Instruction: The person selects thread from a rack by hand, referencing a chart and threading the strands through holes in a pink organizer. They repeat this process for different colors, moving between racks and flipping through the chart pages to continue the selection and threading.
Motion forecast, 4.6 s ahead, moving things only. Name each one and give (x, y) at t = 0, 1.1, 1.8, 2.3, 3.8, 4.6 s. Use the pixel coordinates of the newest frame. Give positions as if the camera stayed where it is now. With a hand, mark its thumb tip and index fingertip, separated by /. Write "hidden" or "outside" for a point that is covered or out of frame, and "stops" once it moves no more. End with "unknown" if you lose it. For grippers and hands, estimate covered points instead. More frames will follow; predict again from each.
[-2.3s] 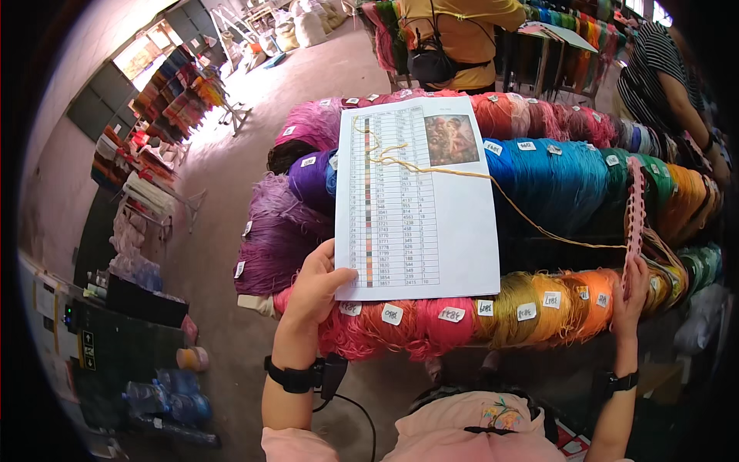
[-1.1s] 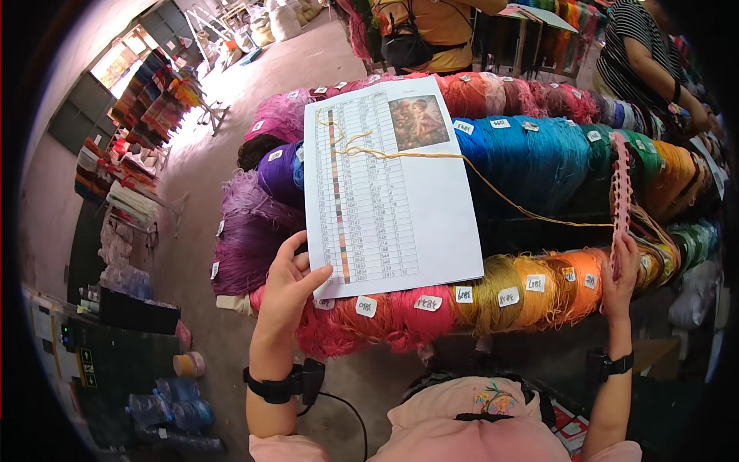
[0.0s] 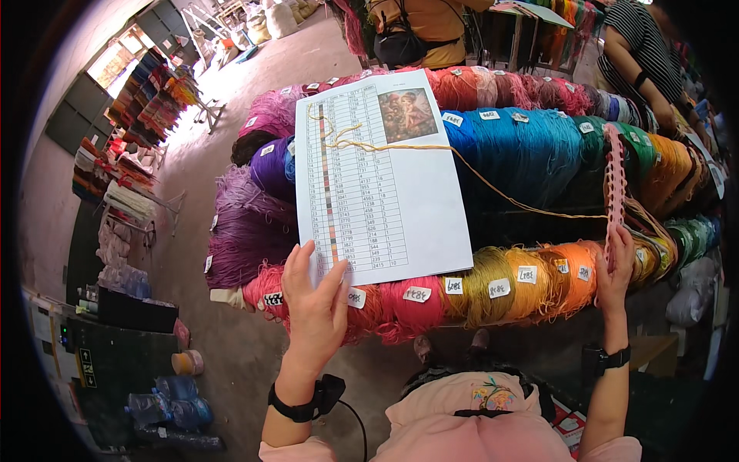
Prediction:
pink thread organizer: hidden (615, 198) (616, 220) stops
left hand: (343, 287)/(342, 265) (343, 293)/(338, 270) (334, 338)/(338, 323) (338, 334)/(336, 322) (356, 322)/(365, 324) (358, 324)/(368, 325)

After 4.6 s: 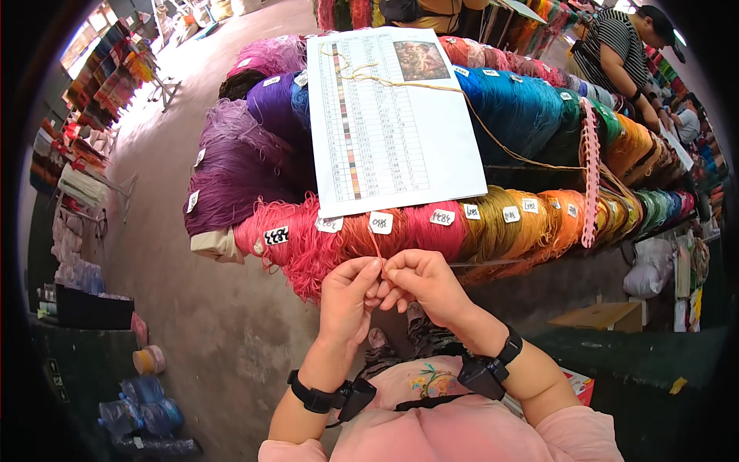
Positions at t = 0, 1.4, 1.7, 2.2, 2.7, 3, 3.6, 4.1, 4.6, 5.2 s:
red-orange thread strand: (379, 254) (270, 460) (263, 452) (225, 394) (511, 156) (617, 256) (605, 179) (603, 178) (600, 187) (487, 114)
left hand: (373, 262)/(382, 264) outside (263, 425)/(263, 426) (192, 379)/(207, 375) (377, 275)/(383, 267) (525, 279)/(528, 279) (570, 182)/(571, 184) (569, 174)/(569, 176) (579, 190)/(571, 194) (301, 150)/(292, 131)
right hand: (390, 268)/(385, 278) (395, 269)/(372, 234) (300, 378)/(268, 366) (208, 403)/(210, 394) unknown

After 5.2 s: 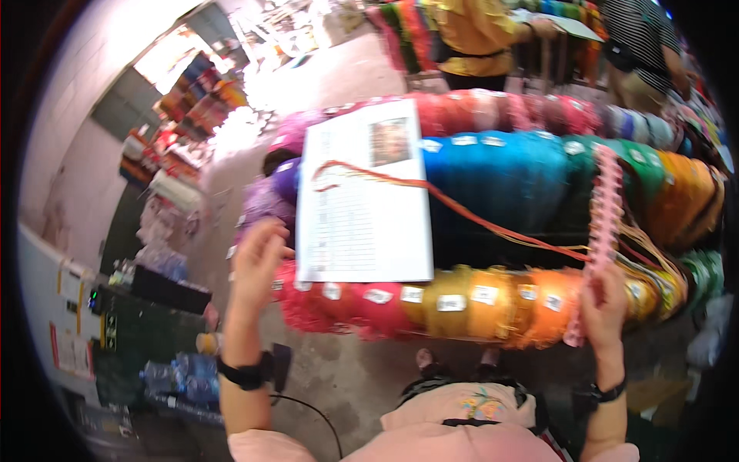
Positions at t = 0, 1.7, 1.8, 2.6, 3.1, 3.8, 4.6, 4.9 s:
pink thread organizer: (600, 240) (613, 229) (618, 234) (574, 207) (592, 232) stops
left hand: (277, 237)/(277, 220) (312, 299)/(313, 289) (311, 297)/(311, 287) (528, 317)/(538, 303) (532, 333)/(537, 324) (554, 319)/(558, 310) (545, 311)/(550, 301) (546, 315)/(550, 304)
right hand: (588, 288)/(593, 276) (596, 301)/(609, 279) (600, 304)/(613, 282) (548, 283)/(580, 244) (671, 220)/(670, 220) (680, 173)/(680, 176) stops

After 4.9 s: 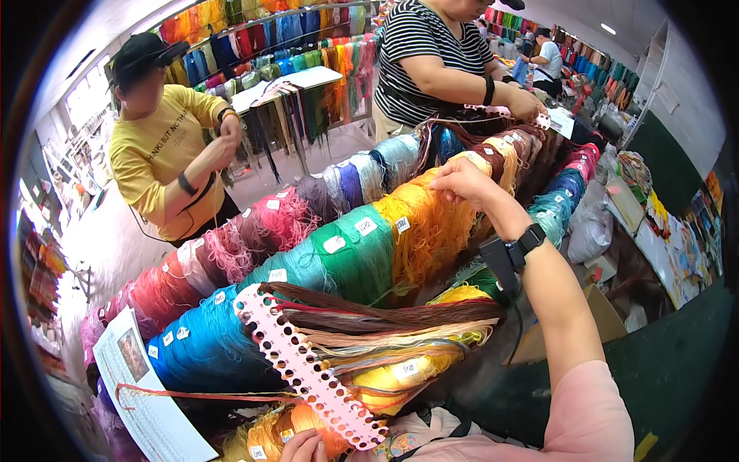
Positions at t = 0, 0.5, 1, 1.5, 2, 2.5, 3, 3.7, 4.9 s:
pink thread organizer: (306, 368) (306, 368) (306, 368) (306, 368) (306, 368) (306, 368) (302, 375) (306, 372) (318, 356)
golden orange thread strand: hidden hidden hidden (419, 182) (454, 142) (402, 264) (333, 399) (341, 400) outside
right hand: (432, 184)/(434, 189) (435, 171)/(439, 179) (418, 180)/(431, 184) (426, 170)/(428, 173) (499, 125)/(490, 126) unknown

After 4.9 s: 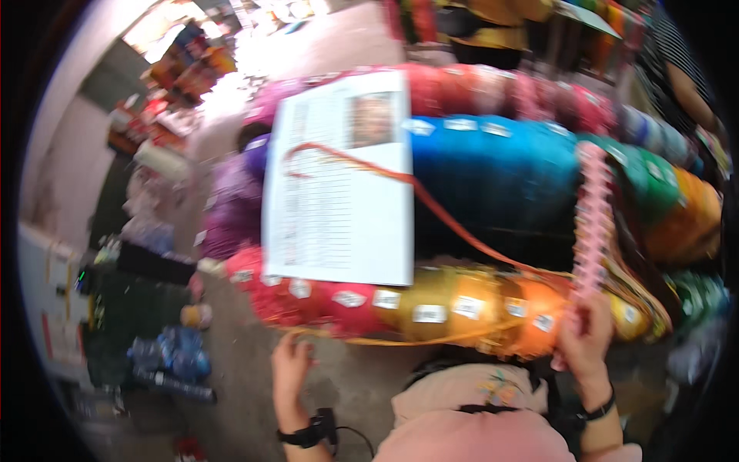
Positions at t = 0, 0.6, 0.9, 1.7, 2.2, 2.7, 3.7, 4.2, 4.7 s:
golden orange thread strand: (421, 342) (455, 339) stops
light yellow-orange thread strand: hidden hidden hidden hidden hidden hidden hidden (712, 208) (694, 225)
left hand: (303, 341)/(305, 335) (299, 286)/(299, 272) (312, 287)/(308, 271) (315, 292)/(312, 276) (493, 358)/(496, 351) (516, 344)/(519, 335) (530, 346)/(531, 336) (517, 350)/(518, 337) (525, 355)/(527, 345)
right hand: (573, 320)/(581, 308) (583, 326)/(592, 305) (586, 326)/(592, 307) (578, 326)/(585, 309) (600, 326)/(607, 304) (700, 238)/(698, 237) (709, 195)/(708, 197) (714, 198)/(713, 198) unknown

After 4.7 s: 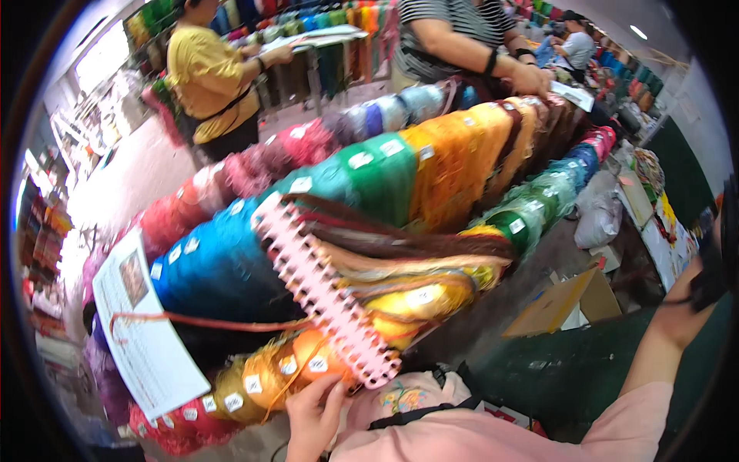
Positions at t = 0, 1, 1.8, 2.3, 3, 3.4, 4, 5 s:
pink thread organizer: (326, 291) (319, 291) (327, 291) (327, 291) (325, 290) (312, 273) stops
light yellow-orange thread strand: (465, 160) (368, 285) (373, 311) (261, 436) hidden hidden hidden hidden
left hand: (340, 388)/(339, 379) (348, 342)/(357, 337) (368, 351)/(374, 355) outside (333, 412)/(333, 402) (349, 385)/(348, 383) (373, 365)/(371, 365) (538, 198)/(533, 195)
right hand: (667, 124)/(667, 112) (367, 335)/(361, 324) (386, 336)/(382, 326) (368, 356)/(361, 323) (331, 333)/(332, 289) (487, 232)/(485, 232) (523, 142)/(520, 144) (505, 154)/(501, 151)

